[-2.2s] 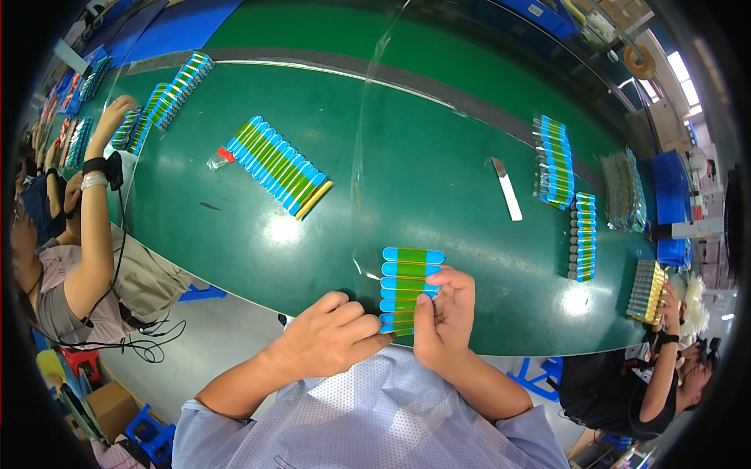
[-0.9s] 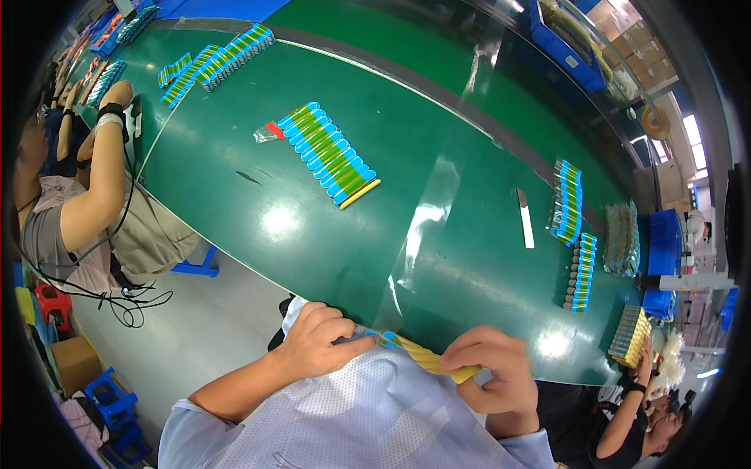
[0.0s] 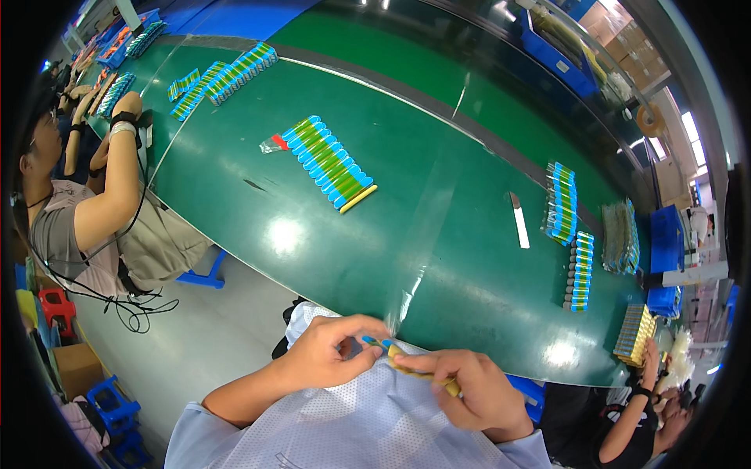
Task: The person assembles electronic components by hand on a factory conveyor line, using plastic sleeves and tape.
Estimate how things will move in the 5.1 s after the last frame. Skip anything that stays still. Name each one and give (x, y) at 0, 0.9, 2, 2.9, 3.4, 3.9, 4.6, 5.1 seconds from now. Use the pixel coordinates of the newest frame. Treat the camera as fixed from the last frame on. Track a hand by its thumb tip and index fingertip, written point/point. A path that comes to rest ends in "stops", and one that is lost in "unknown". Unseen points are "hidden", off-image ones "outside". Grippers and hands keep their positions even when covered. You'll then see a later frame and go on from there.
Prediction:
blue-green sleeve strip with yellow backing: (413, 363) (396, 382) (403, 354) (395, 332) (402, 333) (391, 338) (396, 336) (403, 347)
long length of clear tape: (429, 223) (427, 231) (433, 192) (432, 184) (422, 179) (404, 177) (404, 173) (402, 193)
left hand: (378, 349)/(383, 337) (384, 359)/(389, 318) (407, 312)/(413, 310) (383, 285)/(409, 253) (407, 315)/(415, 299) (408, 297)/(411, 286) (401, 301)/(413, 234) (384, 340)/(377, 277)
right hand: (433, 384)/(438, 374) (413, 408)/(403, 394) (440, 403)/(441, 354) (411, 342)/(428, 341) (407, 343)/(428, 339) (416, 337)/(429, 337) (413, 337)/(429, 340) (403, 357)/(424, 348)

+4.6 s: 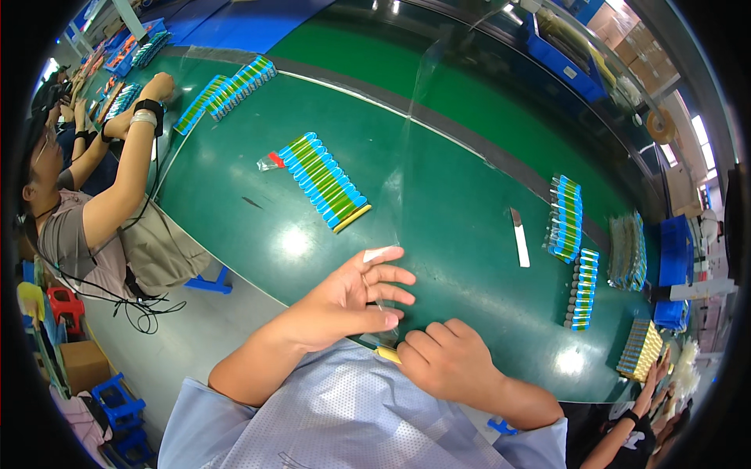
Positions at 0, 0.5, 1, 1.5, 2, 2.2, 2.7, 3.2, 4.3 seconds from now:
blue-green sleeve strip with yellow backing: (388, 353) (395, 363) (391, 357) (391, 365) (389, 362) (393, 357) (394, 361) (406, 343) (405, 341)
long length of clear tape: (397, 193) (399, 211) (398, 205) (400, 203) (402, 203) (393, 198) (398, 204) (396, 204) (408, 211)
left hand: (391, 322)/(407, 255) (377, 356)/(372, 294) (371, 365)/(381, 332) (382, 368)/(391, 351) (374, 356)/(389, 355) (373, 350)/(386, 352) (378, 350)/(390, 349) (377, 348)/(388, 345) (375, 351)/(384, 345)
right hand: (405, 354)/(421, 358) (395, 373)/(416, 365) (392, 361)/(416, 355) (392, 370)/(416, 362) (397, 368)/(410, 356) (395, 354)/(407, 335) (392, 370)/(397, 344) (435, 322)/(428, 316) (429, 325)/(422, 318)

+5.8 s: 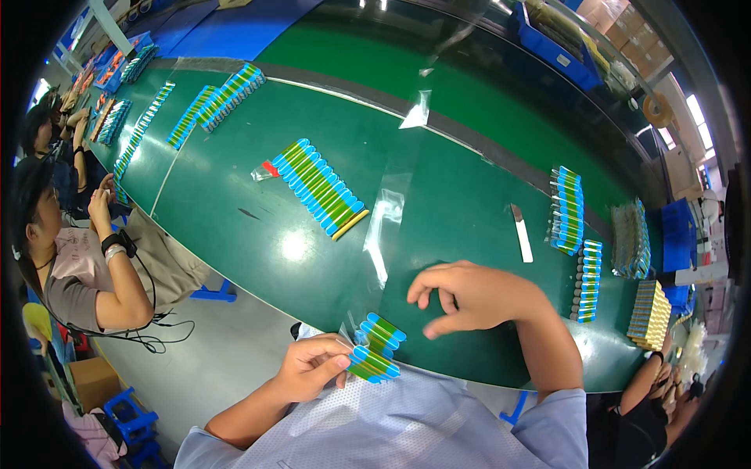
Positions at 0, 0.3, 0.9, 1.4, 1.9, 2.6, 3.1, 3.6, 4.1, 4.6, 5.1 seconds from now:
blue-green sleeve strip with yellow backing: (375, 349) (375, 370) (397, 357) (403, 353) (406, 339) (406, 351) (390, 368) (423, 359) (402, 365) (385, 333) (379, 322)
long length of clear tape: (391, 205) (375, 205) (391, 196) (408, 216) (371, 183) (386, 186) (409, 170) (414, 178) (424, 210) (408, 206) (403, 193)
left hand: (343, 362)/(356, 353) (337, 383)/(355, 375) (338, 375)/(359, 368) (316, 407)/(376, 319) (357, 285)/(365, 292) (372, 286)/(380, 289) (390, 288)/(407, 245) (382, 368)/(378, 283) (370, 370)/(369, 365) (360, 358)/(356, 357) (353, 356)/(356, 354)
right hand: (435, 347)/(416, 312) (376, 344)/(362, 326) (420, 353)/(418, 345) (405, 356)/(407, 345) (430, 333)/(443, 327) (426, 361)/(435, 351) (413, 386)/(418, 381) (449, 369)/(434, 347) (426, 354)/(433, 340) (396, 318)/(403, 301) (392, 304)/(412, 282)

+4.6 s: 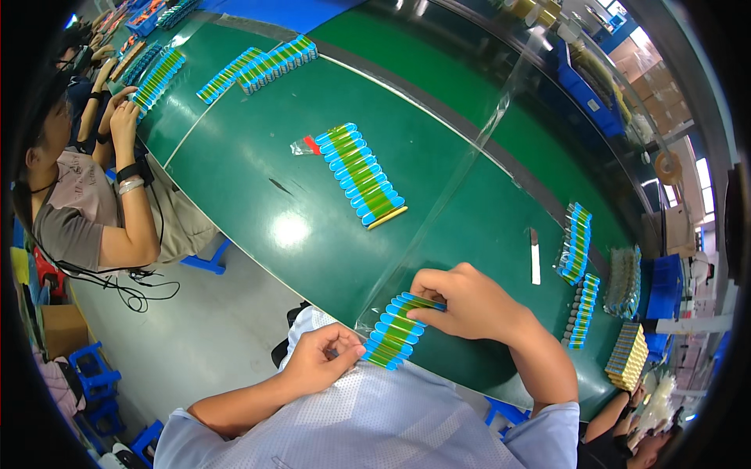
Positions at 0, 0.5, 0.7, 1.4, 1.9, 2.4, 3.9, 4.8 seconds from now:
blue-green sleeve strip with yellow backing: (397, 331) (393, 314) (394, 308) (415, 323) (386, 316) (400, 311) (450, 304) (468, 319)
long length of clear tape: (437, 211) (435, 197) (430, 188) (427, 190) (434, 191) (428, 181) (426, 183) (427, 194)
left hand: (362, 353)/(358, 351) (358, 349)/(360, 348) (356, 349)/(358, 349) (356, 357)/(372, 347) (342, 338)/(347, 322) (346, 338)/(347, 310) (398, 327)/(387, 311) (391, 347)/(397, 305)
right hand: (415, 317)/(425, 301) (411, 302)/(434, 284) (408, 291)/(431, 275) (412, 288)/(418, 289) (406, 285)/(415, 284) (389, 273)/(399, 239) (458, 304)/(468, 290) (452, 357)/(455, 349)

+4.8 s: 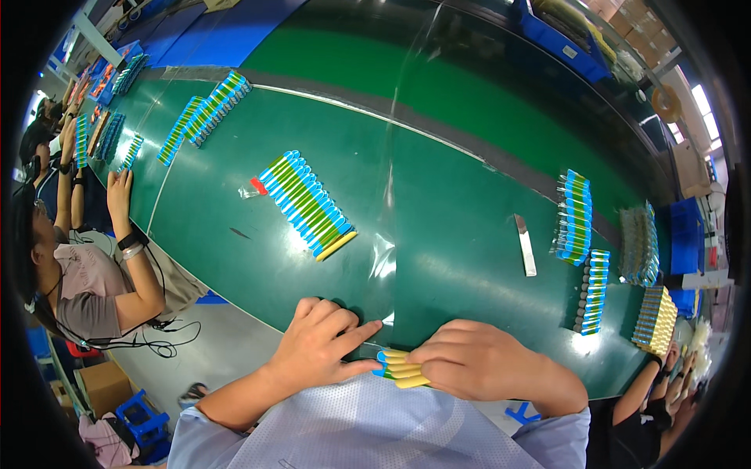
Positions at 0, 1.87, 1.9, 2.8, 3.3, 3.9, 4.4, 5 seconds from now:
blue-green sleeve strip with yellow backing: (401, 367) (396, 343) (396, 343) (415, 239) (415, 239) (415, 239) (415, 239) (448, 342)
blue-green sleeve strip with yellow backing: (305, 204) (305, 204) (305, 204) (378, 257) (405, 233) (449, 243) (391, 337) (506, 254)
blue-green sleeve strip with yellow backing: hidden hidden hidden (377, 253) (403, 235) (222, 177) (290, 119) (290, 119)
blue-green sleeve strip with yellow backing: hidden hidden hidden (373, 250) (386, 224) (217, 172) (261, 116) (261, 116)
long length of clear tape: (387, 205) (429, 157) stops
left hand: (379, 367)/(377, 326) (360, 374)/(360, 315) (356, 369)/(353, 307) (388, 323)/(409, 318) (388, 252)/(404, 206) (210, 138)/(216, 126) (358, 210)/(363, 199) (423, 366)/(441, 342)
right hand: (434, 375)/(434, 369) (370, 370)/(388, 302) (369, 368)/(389, 300) (395, 232)/(364, 244) (409, 227)/(424, 194) (459, 234)/(456, 210) (396, 331)/(384, 320) (512, 248)/(513, 219)

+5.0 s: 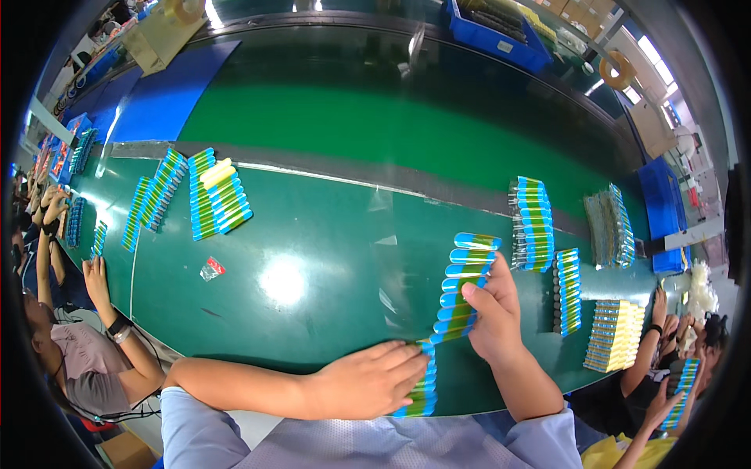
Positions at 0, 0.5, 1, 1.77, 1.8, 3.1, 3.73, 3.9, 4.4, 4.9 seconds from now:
blue-green sleeve strip with yellow backing: (419, 381) (386, 364) (352, 404) (347, 406) (347, 405) (330, 392) stops
blue-green sleeve strip with yellow backing: (462, 287) (444, 281) (383, 316) (361, 328) (363, 322) (339, 271) stops
blue-green sleeve strip with yellow backing: (228, 196) (228, 196) (228, 196) (228, 196) (228, 196) (214, 273) (351, 317) (371, 323) (376, 336) (375, 332)
left hand: (406, 400)/(418, 375) (383, 382)/(383, 355) (350, 403)/(363, 389) (348, 406)/(363, 380) (348, 406)/(362, 380) (252, 346)/(233, 286) (345, 318)/(327, 277) (353, 349)/(356, 287) (376, 378)/(375, 304) (338, 318)/(348, 267)
right hand: (465, 283)/(464, 251) (449, 259)/(463, 241) (389, 295)/(396, 275) (375, 302)/(385, 284) (375, 298)/(385, 280) (253, 271)/(232, 257) (374, 333)/(336, 292) (376, 312)/(363, 265) (385, 323)/(376, 294) (424, 298)/(406, 290)

